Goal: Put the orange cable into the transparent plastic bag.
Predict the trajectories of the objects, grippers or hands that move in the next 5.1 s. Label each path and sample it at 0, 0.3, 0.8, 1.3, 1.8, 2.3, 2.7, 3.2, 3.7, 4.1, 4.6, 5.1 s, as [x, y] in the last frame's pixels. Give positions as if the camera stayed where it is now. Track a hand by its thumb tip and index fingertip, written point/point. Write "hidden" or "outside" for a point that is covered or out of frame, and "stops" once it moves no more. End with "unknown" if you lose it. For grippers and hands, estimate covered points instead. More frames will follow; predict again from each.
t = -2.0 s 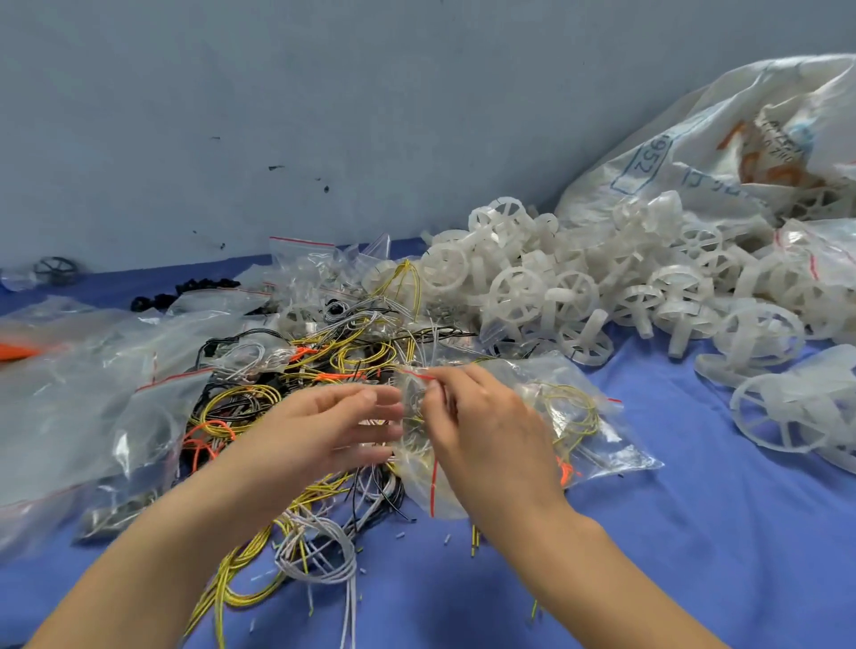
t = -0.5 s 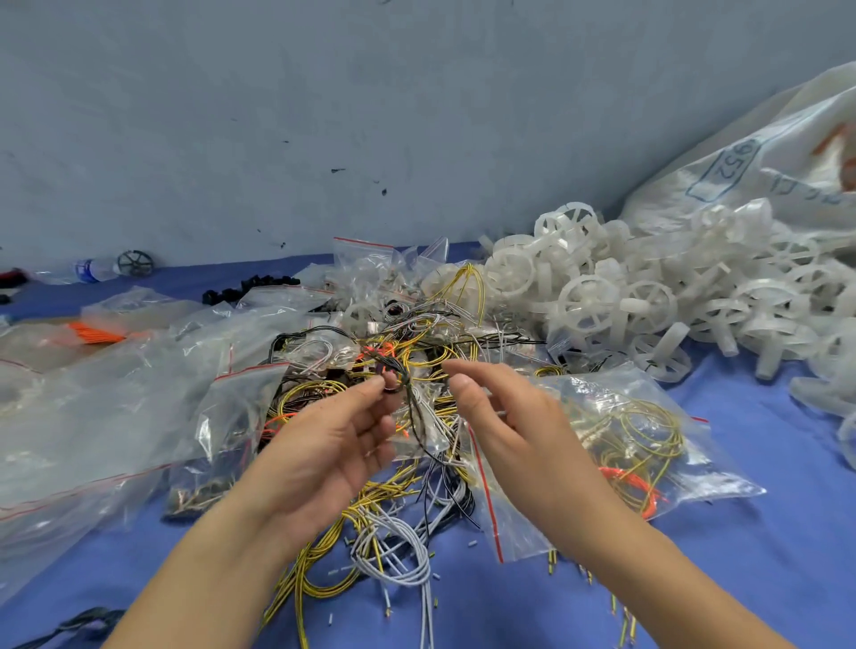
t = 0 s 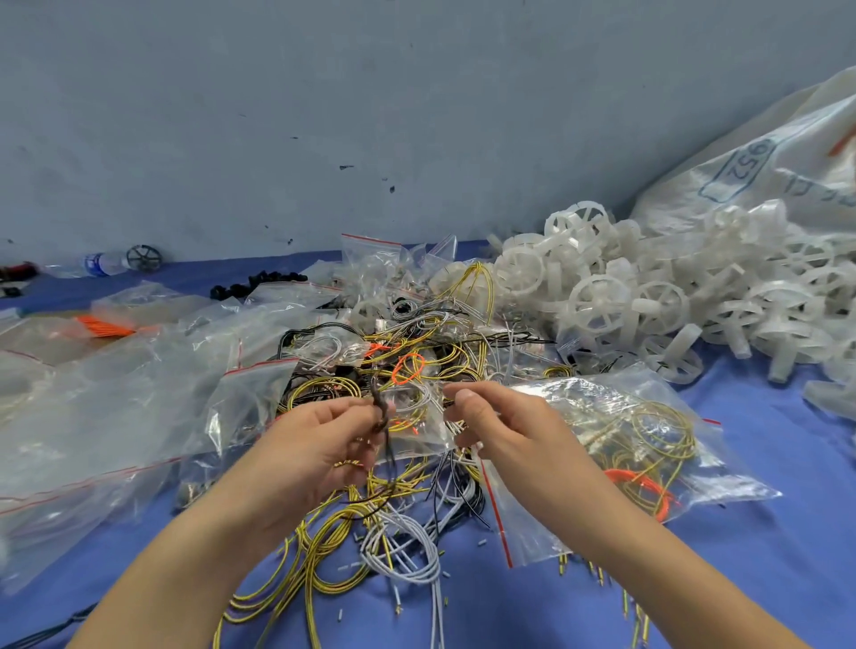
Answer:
transparent zip bag with red seal: [615, 458] [615, 458] [615, 458] [615, 458] [614, 458] [620, 453] [629, 445] [637, 445] [621, 447] [602, 446] [596, 393] [650, 366]
coiled black cable: [380, 412] [418, 408] [419, 416] [446, 405] [420, 430] [475, 471] [524, 463] [592, 452] [666, 441] hidden hidden hidden
left hand: [379, 412]/[400, 418] [410, 408]/[416, 406] [429, 421]/[415, 361] [444, 439]/[444, 465] [406, 450]/[397, 482] [453, 480]/[430, 510] [528, 442]/[543, 461] unknown
right hand: [459, 393]/[435, 396] [430, 412]/[416, 413] [437, 410]/[423, 408] [469, 390]/[453, 388] [479, 393]/[478, 379] [515, 431]/[513, 429] [517, 418]/[516, 417] [521, 412]/[508, 410] [524, 404]/[521, 408] [530, 391]/[522, 398] [636, 325]/[613, 332] [721, 281]/[691, 284]

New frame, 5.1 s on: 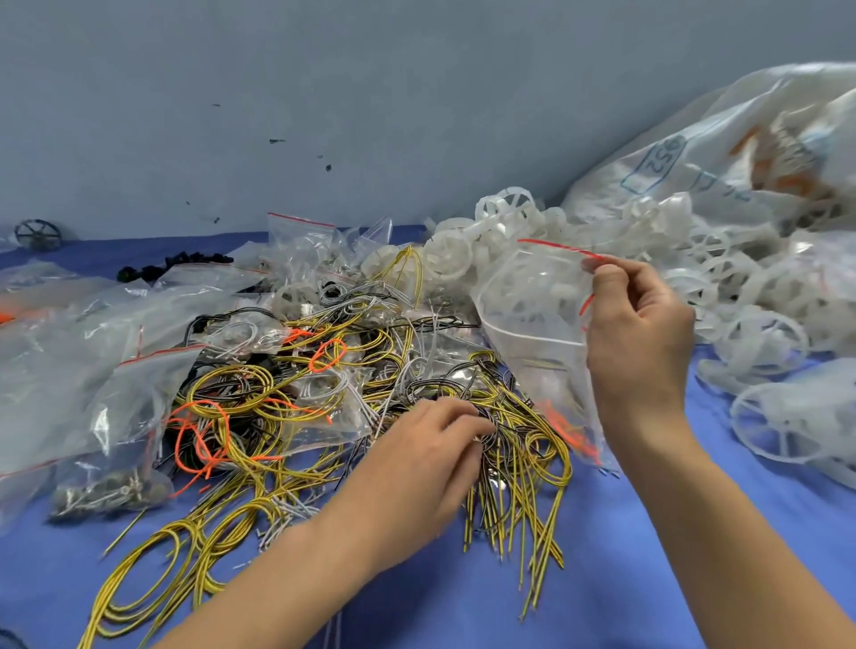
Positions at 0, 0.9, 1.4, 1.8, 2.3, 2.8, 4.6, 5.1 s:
transparent zip bag with red seal: [551, 348] [636, 354] [590, 427] [579, 420] [579, 420] [579, 420] [594, 419] [603, 406]
white plastic wheel with stem: hidden hidden [458, 259] [375, 355] [405, 342] [384, 351] [665, 390] [643, 384]
left hand: [482, 444]/[496, 425] [535, 321]/[524, 264] [451, 255]/[458, 276] [368, 323]/[400, 369] [359, 385]/[380, 378] [347, 368]/[364, 378] [503, 312]/[485, 321] unknown
right hand: [610, 265]/[582, 267] [689, 249]/[664, 259] [492, 377]/[491, 398] [391, 348]/[378, 342] [404, 357]/[418, 354] [457, 349]/[488, 310] [455, 371]/[450, 362] [467, 366]/[457, 355]

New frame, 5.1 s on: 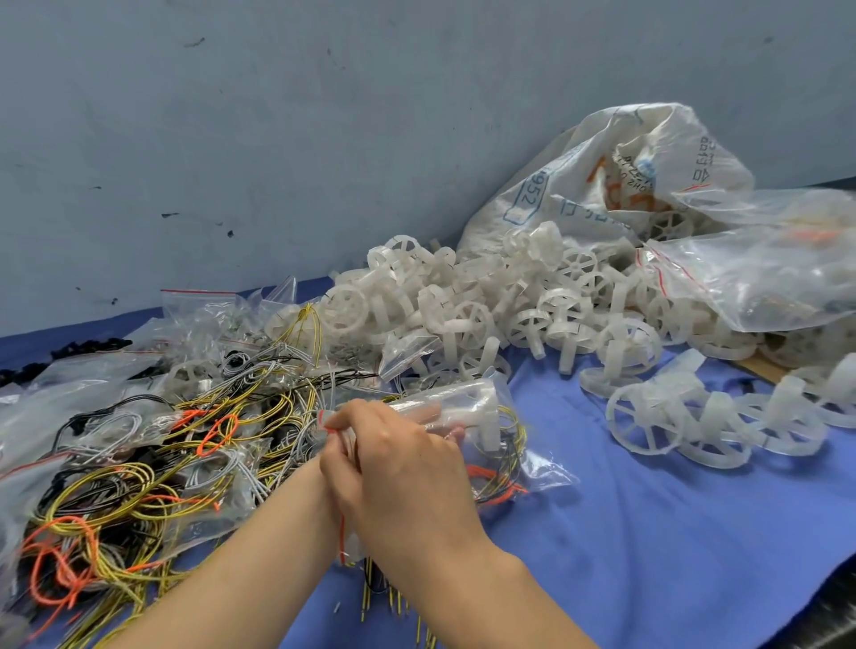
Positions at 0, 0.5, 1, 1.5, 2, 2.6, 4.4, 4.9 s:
transparent zip bag with red seal: [448, 448] [449, 450] [441, 445] [453, 440] [442, 448] [413, 461] [435, 476] [451, 485]
white plastic wheel with stem: [469, 423] [470, 417] [486, 419] [497, 408] [480, 418] [428, 439] [466, 455] [487, 464]
white plastic wheel with stem: [344, 309] [344, 309] [344, 309] [348, 302] [265, 333] [272, 406] hidden hidden
right hand: [321, 432]/[319, 420] [346, 411]/[350, 410] [372, 402]/[377, 412] [381, 396]/[386, 408] [354, 369]/[359, 370] [256, 398]/[274, 402] [331, 450]/[317, 452] [455, 353]/[421, 348]

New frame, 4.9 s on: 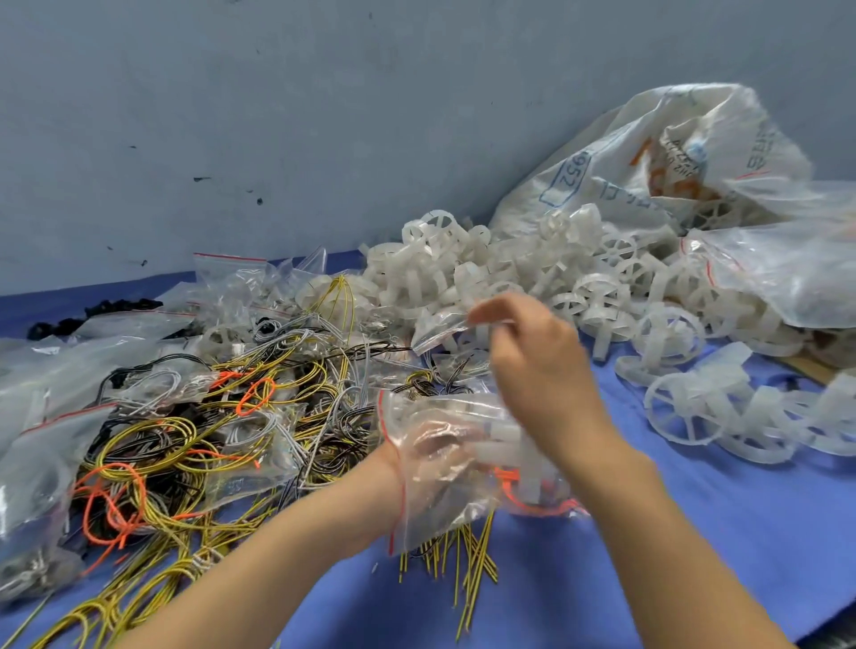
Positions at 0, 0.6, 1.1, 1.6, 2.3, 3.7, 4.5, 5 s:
transparent zip bag with red seal: [493, 458] [498, 467] [505, 464] [480, 470] [508, 461] [508, 461] [506, 464] [490, 446]
white plastic wheel with stem: [533, 440] [543, 451] [560, 452] [550, 447] [535, 439] [535, 439] [529, 431] [526, 417]
white plastic wheel with stem: hidden [518, 461] [538, 461] [529, 465] [517, 470] [517, 470] hidden hidden
right hand: [504, 327]/[469, 321] [538, 381]/[536, 391] [544, 393]/[542, 378] [453, 367]/[439, 360] [292, 435]/[282, 432] [390, 469]/[369, 407] [416, 395]/[389, 385] [422, 375]/[368, 341]

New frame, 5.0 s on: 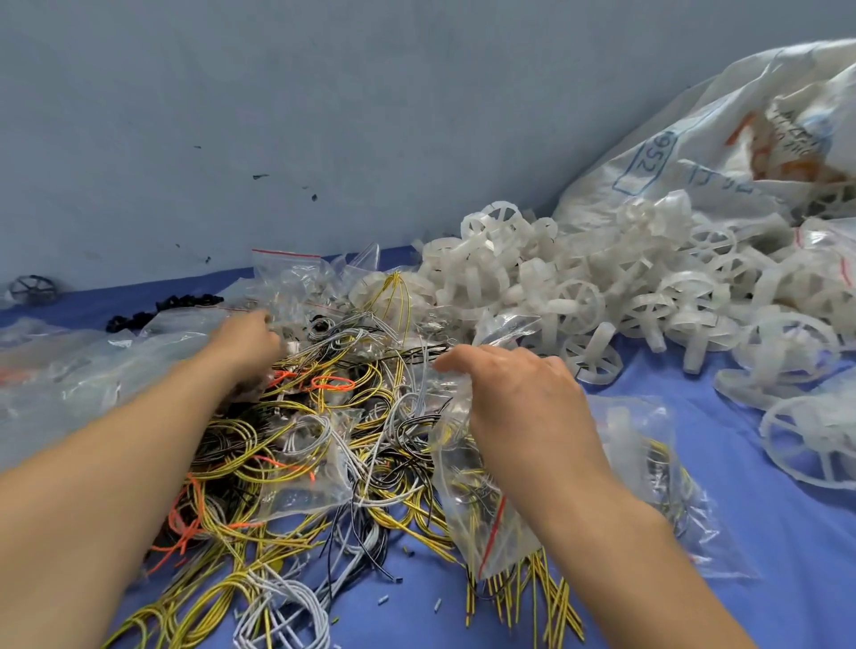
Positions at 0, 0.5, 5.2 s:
transparent zip bag with red seal: [582, 482] [577, 485] [373, 517]
left hand: [276, 333]/[267, 317] [273, 354]/[258, 349] [213, 451]/[255, 442]
right hand: [494, 389]/[432, 348] [485, 391]/[430, 356] [312, 427]/[286, 406]

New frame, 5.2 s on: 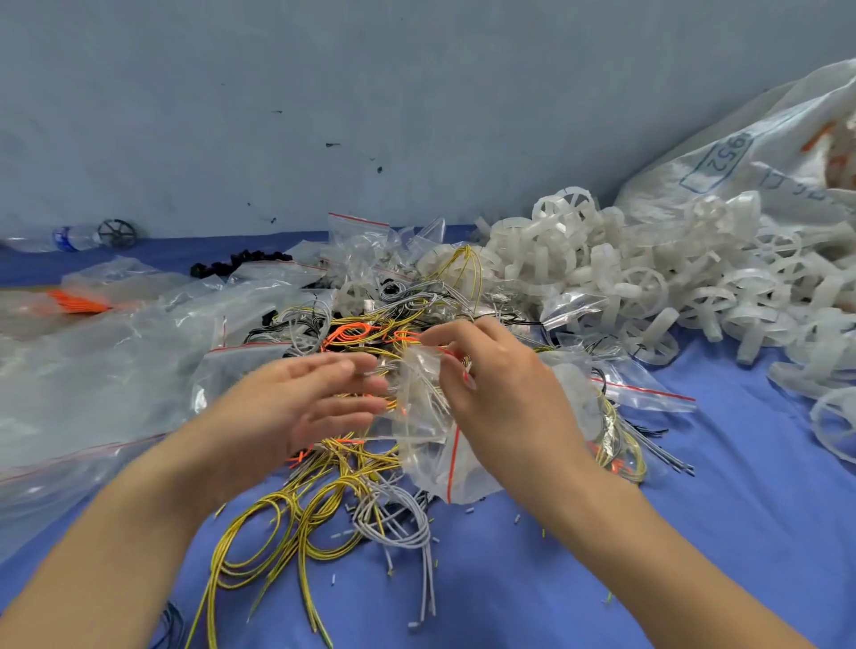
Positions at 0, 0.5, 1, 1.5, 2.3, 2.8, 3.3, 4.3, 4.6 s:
transparent zip bag with red seal: [508, 422] [511, 403] [515, 401] [519, 424] [529, 419] [548, 422] [544, 424] [512, 385] [454, 366]
white plastic wheel with stem: [575, 401] [574, 402] [573, 402] [572, 403] [582, 404] [585, 402] [593, 403] [561, 426] [419, 426]
left hand: [355, 368]/[381, 367] [306, 408]/[327, 407] [345, 355]/[358, 334] [367, 338]/[360, 346] [462, 384]/[479, 404] unknown
right hand: [442, 356]/[419, 337] [474, 327]/[454, 314] [475, 329]/[456, 321] [414, 388]/[401, 382] [448, 350]/[434, 327] [424, 367]/[398, 338] [425, 345]/[410, 327] [497, 267]/[487, 264] [541, 224]/[541, 174]

